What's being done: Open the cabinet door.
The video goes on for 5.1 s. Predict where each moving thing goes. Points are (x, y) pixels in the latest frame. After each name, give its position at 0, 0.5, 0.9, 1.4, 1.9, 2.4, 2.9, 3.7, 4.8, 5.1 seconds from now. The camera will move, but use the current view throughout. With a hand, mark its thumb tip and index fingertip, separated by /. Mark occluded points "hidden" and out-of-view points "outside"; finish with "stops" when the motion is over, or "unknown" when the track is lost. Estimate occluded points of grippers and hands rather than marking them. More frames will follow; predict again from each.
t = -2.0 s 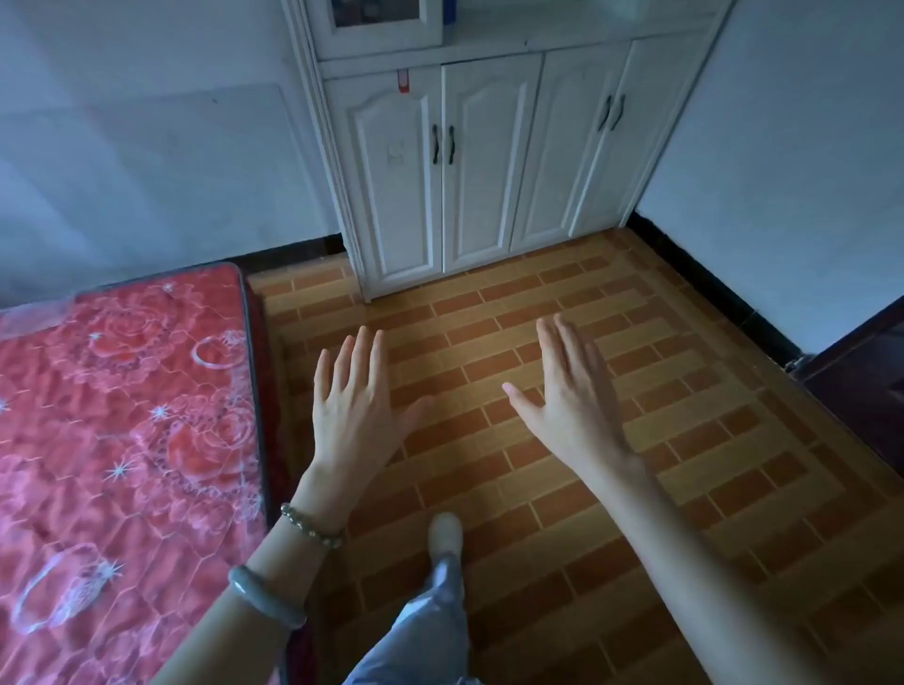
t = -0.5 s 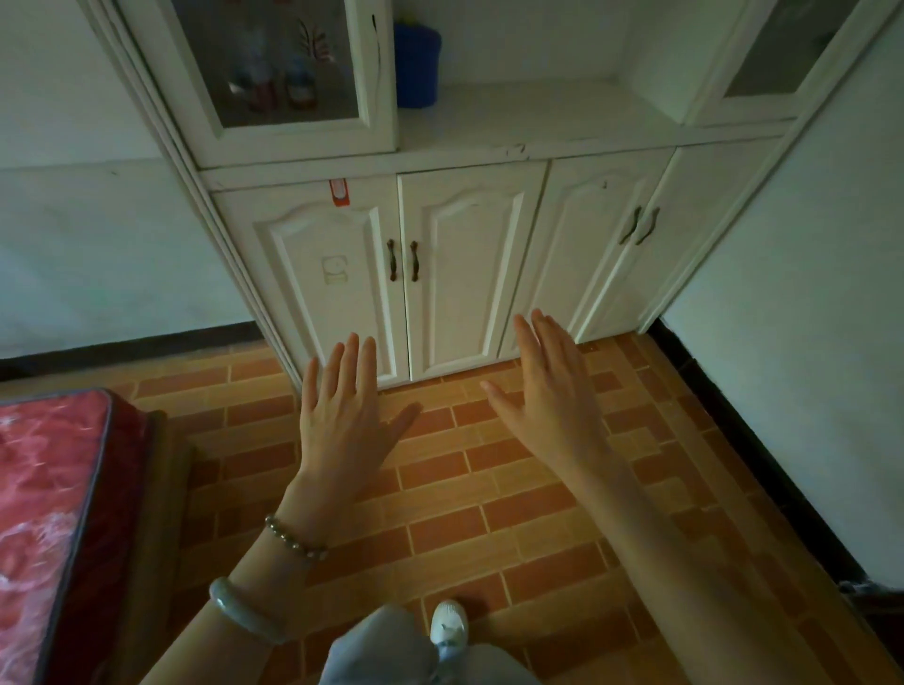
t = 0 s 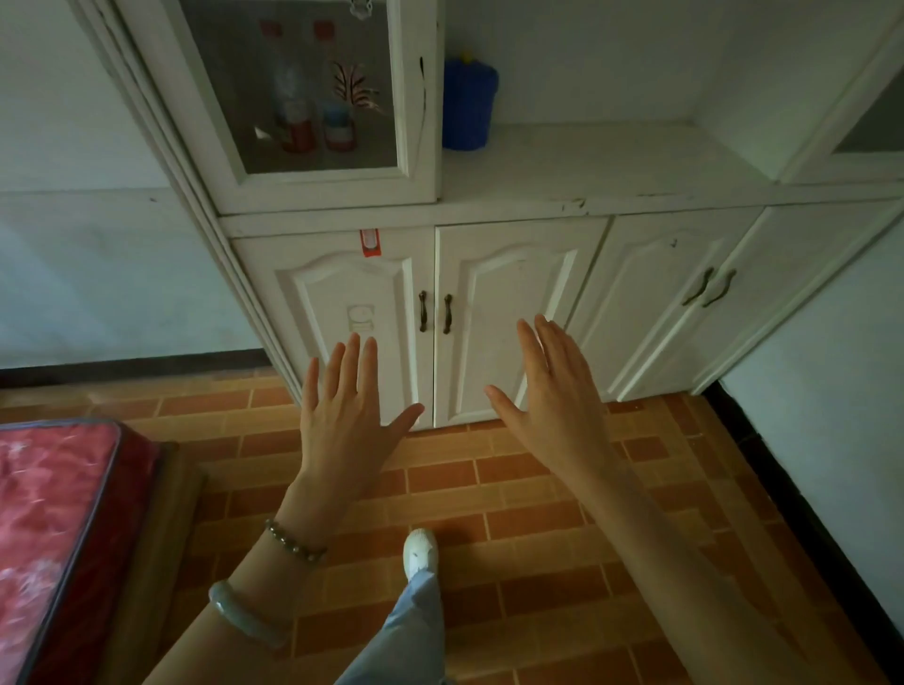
white cabinet door with glass pane: (297, 92) (297, 92) (297, 92) (297, 92) (297, 92) (297, 92) outside outside outside outside
left hand: (423, 405)/(367, 342) (421, 258)/(378, 216) (415, 232)/(374, 193) (423, 130)/(374, 81) outside outside outside outside unknown
right hand: (484, 388)/(523, 326) (452, 255)/(478, 209) (437, 227)/(462, 186) (451, 138)/(477, 83) outside outside outside outside unknown

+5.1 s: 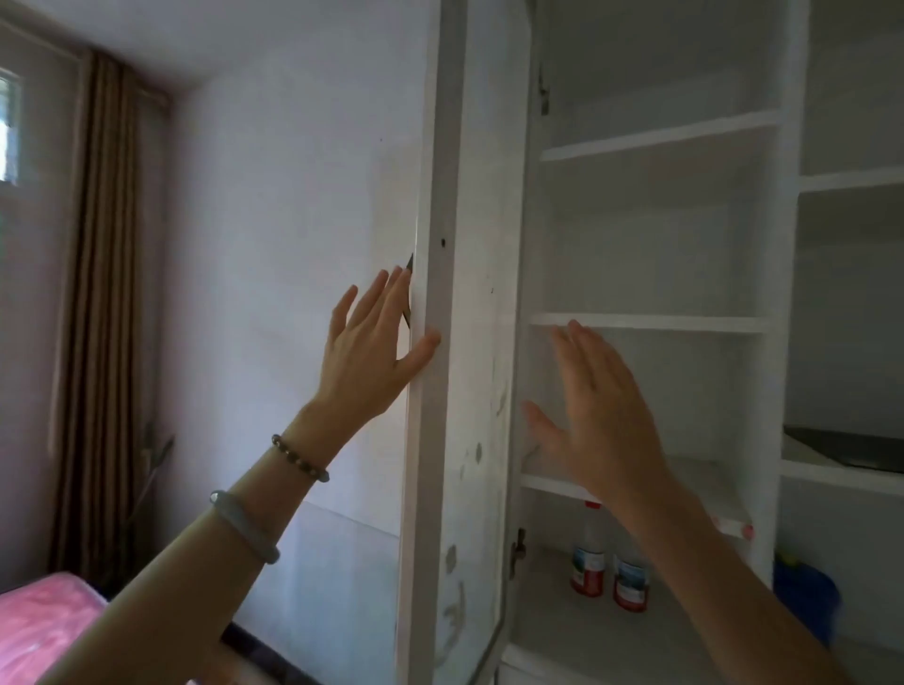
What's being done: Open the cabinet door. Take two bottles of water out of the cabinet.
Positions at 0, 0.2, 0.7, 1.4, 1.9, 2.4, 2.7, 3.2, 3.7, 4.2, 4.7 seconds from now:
white cabinet door with glass pane: (469, 332) (474, 331) (443, 567) stops
red-capped water bottle: (589, 554) (589, 554) (589, 554) (589, 554) (589, 554) (590, 556) (588, 560) (597, 577) (582, 663) outside hidden
red-capped water bottle: (631, 572) (631, 572) (631, 572) (631, 572) (631, 572) (633, 569) (637, 570) (648, 595) (644, 663) outside outside
left hand: (434, 328)/(404, 269) (432, 326)/(402, 267) (557, 395)/(517, 338) (638, 568)/(592, 531) (615, 587)/(579, 556) (605, 574)/(582, 546) (605, 580)/(578, 552) (619, 618)/(585, 587) outside/(565, 662) outside unknown
right hand: (524, 399)/(558, 333) (517, 399)/(549, 336) (566, 412)/(597, 352) (664, 612)/(671, 553) (631, 601)/(645, 569) (622, 584)/(637, 561) (618, 581)/(639, 562) (633, 631)/(652, 605) outside/(643, 666) outside unknown

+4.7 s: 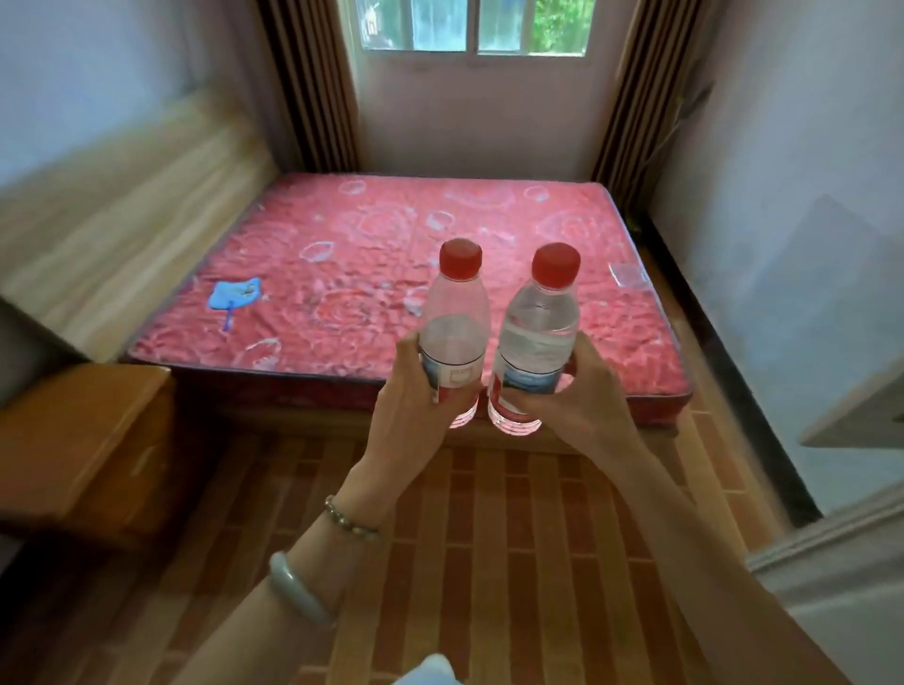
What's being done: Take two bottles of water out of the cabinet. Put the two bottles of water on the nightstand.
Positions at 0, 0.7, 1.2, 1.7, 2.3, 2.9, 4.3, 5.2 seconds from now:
red-capped water bottle: (455, 336) (152, 313) (44, 294) outside outside outside (35, 446) (35, 446)
red-capped water bottle: (535, 340) (239, 284) (131, 251) (31, 257) outside (22, 368) (66, 418) (66, 418)
left hand: (482, 385)/(430, 338) (185, 325)/(112, 307) (88, 284)/(9, 284) outside outside outside (20, 408)/outside outside
right hand: (502, 394)/(536, 339) (218, 324)/(224, 273) (116, 268)/(112, 230) (13, 264)/(3, 232) outside outside (39, 387)/(19, 369) outside

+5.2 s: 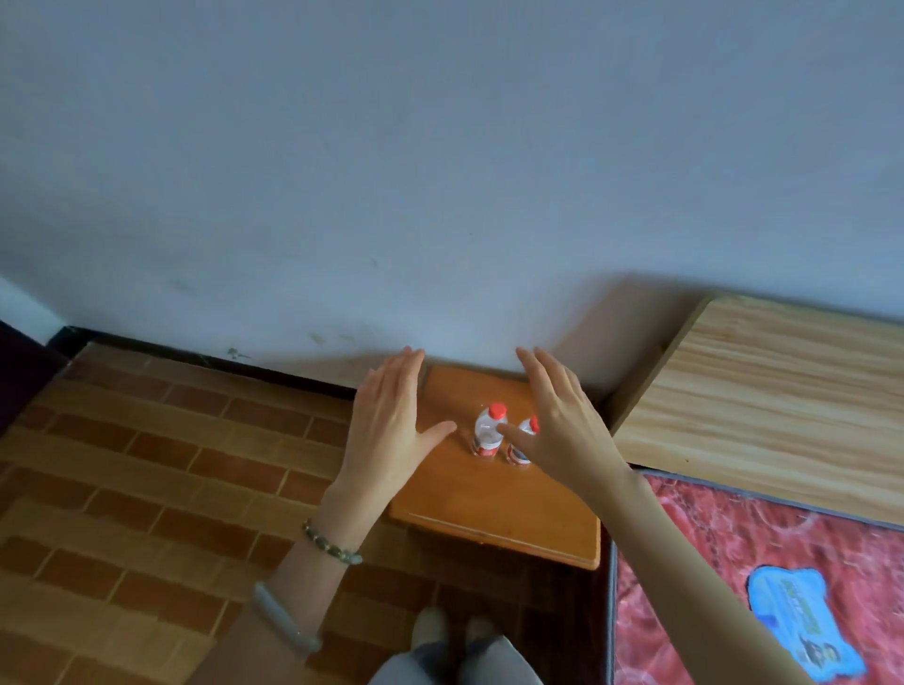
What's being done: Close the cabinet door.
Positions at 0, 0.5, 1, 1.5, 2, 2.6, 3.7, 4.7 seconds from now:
left hand: (453, 427)/(417, 355) (241, 538)/(98, 502) unknown
right hand: (496, 420)/(520, 344) (282, 503)/(251, 399) outside unknown

